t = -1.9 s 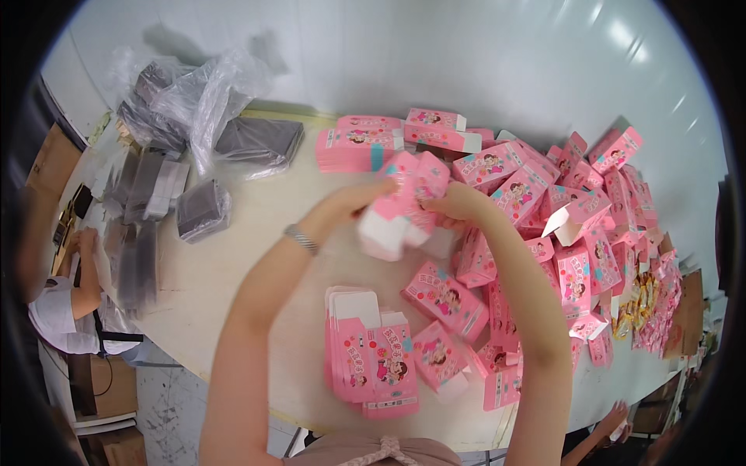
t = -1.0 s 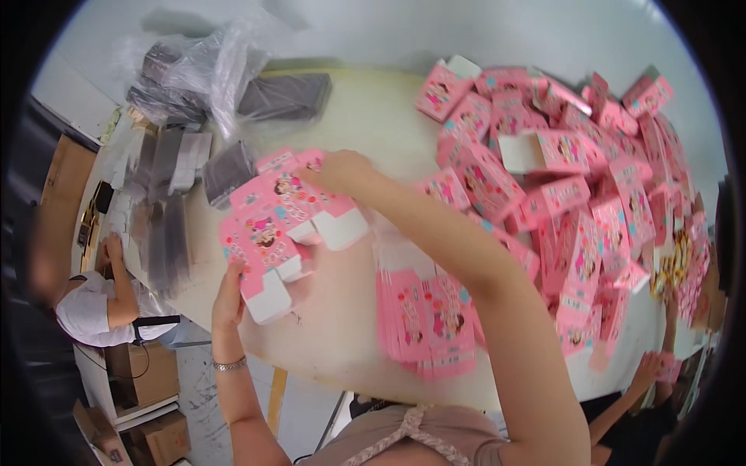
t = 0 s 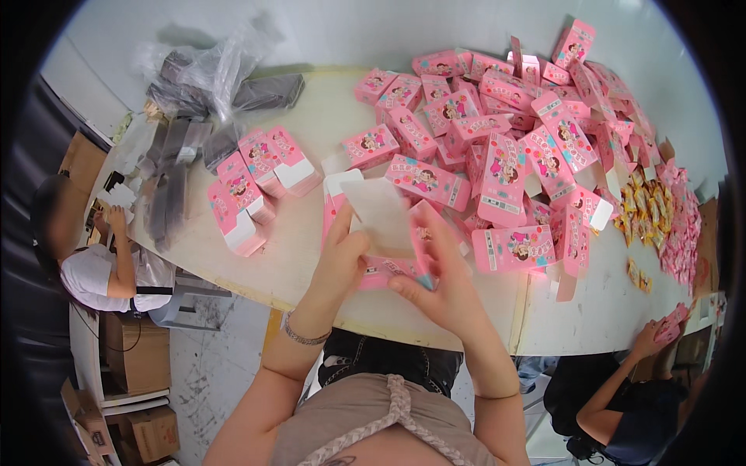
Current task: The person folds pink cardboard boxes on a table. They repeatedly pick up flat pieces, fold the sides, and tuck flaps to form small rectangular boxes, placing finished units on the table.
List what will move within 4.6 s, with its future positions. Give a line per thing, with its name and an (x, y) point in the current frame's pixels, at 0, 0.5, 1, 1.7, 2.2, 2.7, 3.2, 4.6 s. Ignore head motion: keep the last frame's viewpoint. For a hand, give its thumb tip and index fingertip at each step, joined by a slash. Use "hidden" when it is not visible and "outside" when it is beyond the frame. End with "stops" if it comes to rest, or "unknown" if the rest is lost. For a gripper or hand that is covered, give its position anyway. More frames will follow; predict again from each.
pink cardboard box: (388, 242) (399, 275) (391, 256) (456, 79) stops
pink cardboard box: hidden (365, 200) (365, 200) (361, 218) (402, 226) (386, 266) (380, 266) hidden
pink cardboard box: hidden hidden hidden hidden hidden (353, 205) (353, 205) (389, 243)
left hand: (372, 235)/(380, 189) (410, 283)/(388, 234) (401, 302)/(377, 233) (330, 224)/(309, 201) (392, 255)/(373, 196) (398, 284)/(382, 226) (389, 297)/(372, 221) (374, 224)/(369, 188)
right hand: (399, 269)/(417, 212) (425, 244)/(432, 216) (415, 272)/(402, 240) (388, 236)/(399, 201) (401, 230)/(454, 177) (410, 241)/(402, 231) (402, 242)/(393, 222) (379, 253)/(416, 185)

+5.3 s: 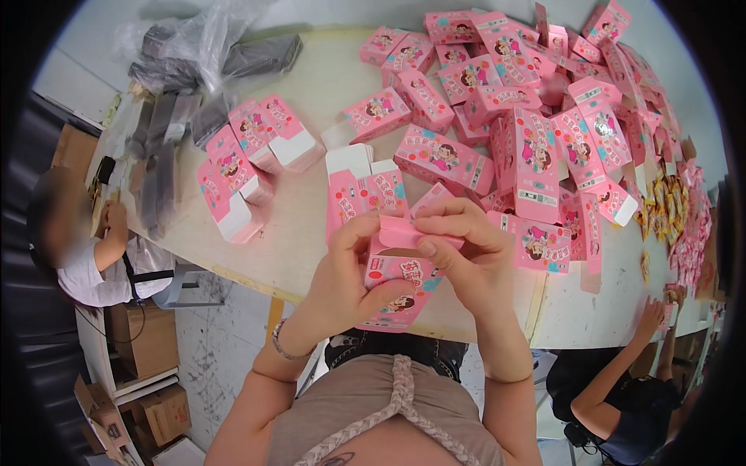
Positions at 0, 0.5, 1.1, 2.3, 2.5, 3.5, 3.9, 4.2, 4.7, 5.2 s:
pink cardboard box: (402, 277) (539, 53) hidden hidden hidden hidden hidden hidden hidden hidden
pink cardboard box: (365, 196) (365, 196) (366, 208) (395, 277) (377, 287) (555, 34) (555, 34) (555, 34) (555, 34) hidden
pink cardboard box: hidden hidden hidden (368, 195) (368, 195) (399, 230) (409, 260) (405, 264) (392, 264) (520, 10)
pink cardboard box: hidden hidden hidden hidden hidden hidden (361, 190) (361, 190) (361, 190) (380, 198)
left hand: (414, 288)/(387, 225) (310, 195)/(284, 163) (348, 191)/(348, 169) (399, 284)/(377, 216) (382, 284)/(368, 224) (373, 197)/(381, 176) (421, 261)/(404, 202) (416, 271)/(386, 202) (366, 246)/(352, 197) (341, 209)/(317, 180)
right hand: (421, 251)/(418, 225) (440, 175)/(468, 138) (399, 257)/(401, 216) (424, 248)/(414, 215) (406, 284)/(391, 243) (406, 271)/(415, 210) (427, 233)/(442, 200) (433, 218)/(423, 204) (424, 223)/(416, 197) (405, 223)/(424, 197)

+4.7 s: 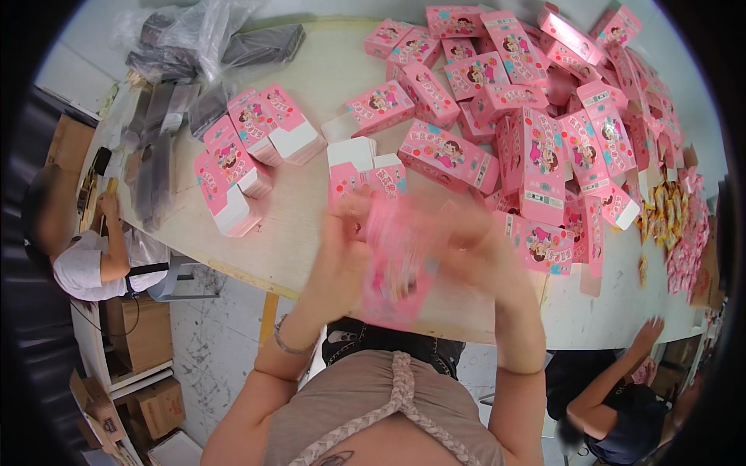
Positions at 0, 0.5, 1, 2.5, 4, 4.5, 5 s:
pink cardboard box: (399, 262) (540, 12) (540, 12) hidden hidden hidden hidden
pink cardboard box: (367, 183) (388, 193) (397, 213) (536, 14) stops
pink cardboard box: hidden hidden hidden (386, 201) (407, 277) (397, 276) (547, 34)
pink cardboard box: hidden hidden hidden hidden (382, 186) (382, 186) (379, 206)
left hand: (376, 244)/(362, 192) (347, 203)/(322, 172) (367, 199)/(363, 132) (345, 212)/(326, 175) (423, 291)/(388, 214) (415, 289)/(373, 208) (359, 215)/(342, 184)
right hand: (436, 222)/(428, 194) (412, 220)/(433, 194) (389, 253)/(434, 174) (412, 199)/(446, 158) (433, 237)/(412, 213) (417, 269)/(409, 227) (391, 214)/(431, 166)

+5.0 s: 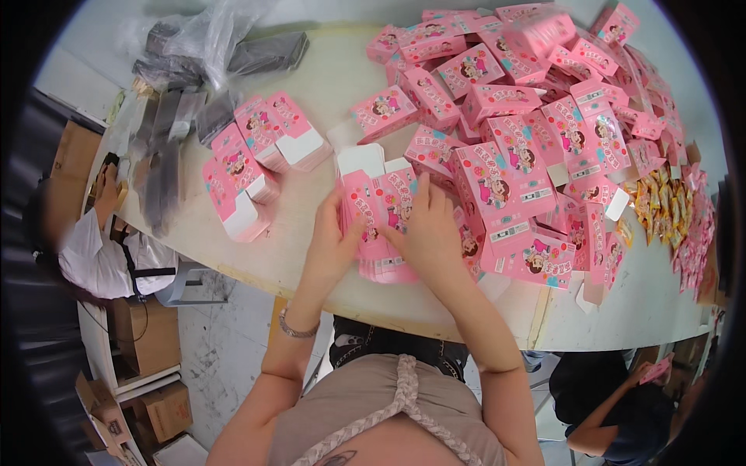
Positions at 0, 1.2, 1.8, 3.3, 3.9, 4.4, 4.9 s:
pink cardboard box: (381, 210) (412, 261) (392, 270) hidden hidden hidden hidden
pink cardboard box: hidden (379, 190) (379, 190) (419, 272) (389, 272) (522, 19) (522, 19)
pink cardboard box: hidden hidden hidden (377, 191) (377, 191) (379, 205) (383, 209)
left hand: (362, 219)/(345, 190) (423, 260)/(403, 205) (406, 270)/(381, 211) (422, 264)/(403, 212) (401, 270)/(368, 213) (345, 214)/(326, 185) (351, 192)/(317, 175)
right hand: (393, 217)/(431, 169) (424, 225)/(436, 202) (415, 275)/(401, 235) (429, 234)/(439, 209) (408, 275)/(396, 239) (394, 228)/(428, 184) (412, 223)/(419, 209)

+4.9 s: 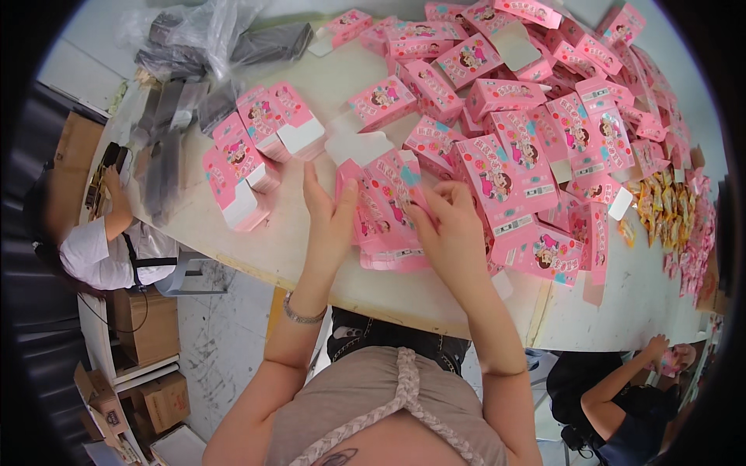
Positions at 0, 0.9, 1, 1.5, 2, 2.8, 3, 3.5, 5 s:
pink cardboard box: (382, 200) (408, 273) (406, 264) (393, 270) (387, 258) (560, 36) stops
pink cardboard box: hidden (378, 182) (378, 182) (378, 182) (378, 182) (381, 201) (385, 201) (407, 234) (668, 50)
left hand: (351, 182)/(317, 165) (425, 264)/(406, 208) (425, 263)/(398, 202) (412, 280)/(384, 211) (406, 283)/(382, 200) (324, 201)/(316, 173) (339, 201)/(326, 175) (374, 219)/(378, 156) (361, 203)/(344, 172)
right hand: (412, 216)/(419, 201) (442, 203)/(435, 196) (426, 215)/(417, 199) (409, 267)/(398, 241) (410, 255)/(400, 225) (405, 209)/(433, 163) (408, 221)/(430, 192) (405, 227)/(448, 166) (390, 220)/(422, 161)

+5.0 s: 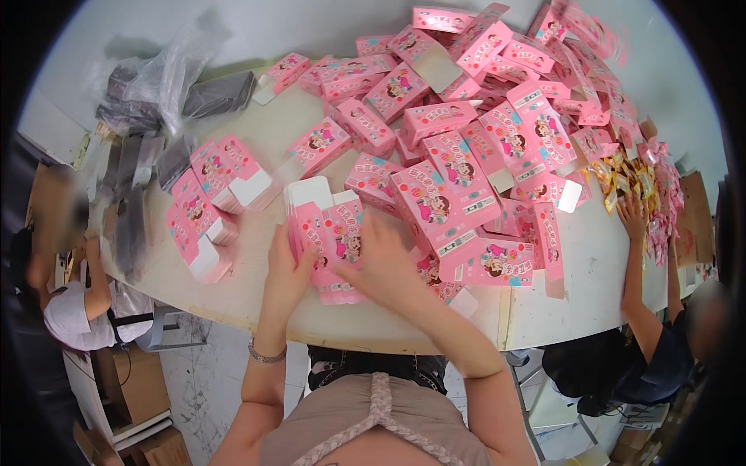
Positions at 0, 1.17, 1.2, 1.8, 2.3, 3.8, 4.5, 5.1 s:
pink cardboard box: (328, 236) (348, 286) (352, 292) (362, 298) (594, 124) hidden hidden hidden
pink cardboard box: hidden hidden hidden (319, 225) (319, 225) (360, 291) (348, 302) (508, 158)
left hand: (313, 244)/(294, 217) (360, 284)/(331, 228) (360, 286)/(332, 233) (376, 313)/(340, 244) (307, 244)/(281, 209) (378, 283)/(344, 237) (368, 300)/(339, 246) (285, 246)/(272, 211)
right hand: (342, 257)/(361, 198) (360, 254)/(370, 220) (365, 251)/(373, 223) (386, 265)/(374, 238) (541, 216)/(547, 185) (383, 223)/(376, 214) (368, 289)/(351, 256) (494, 239)/(484, 199)

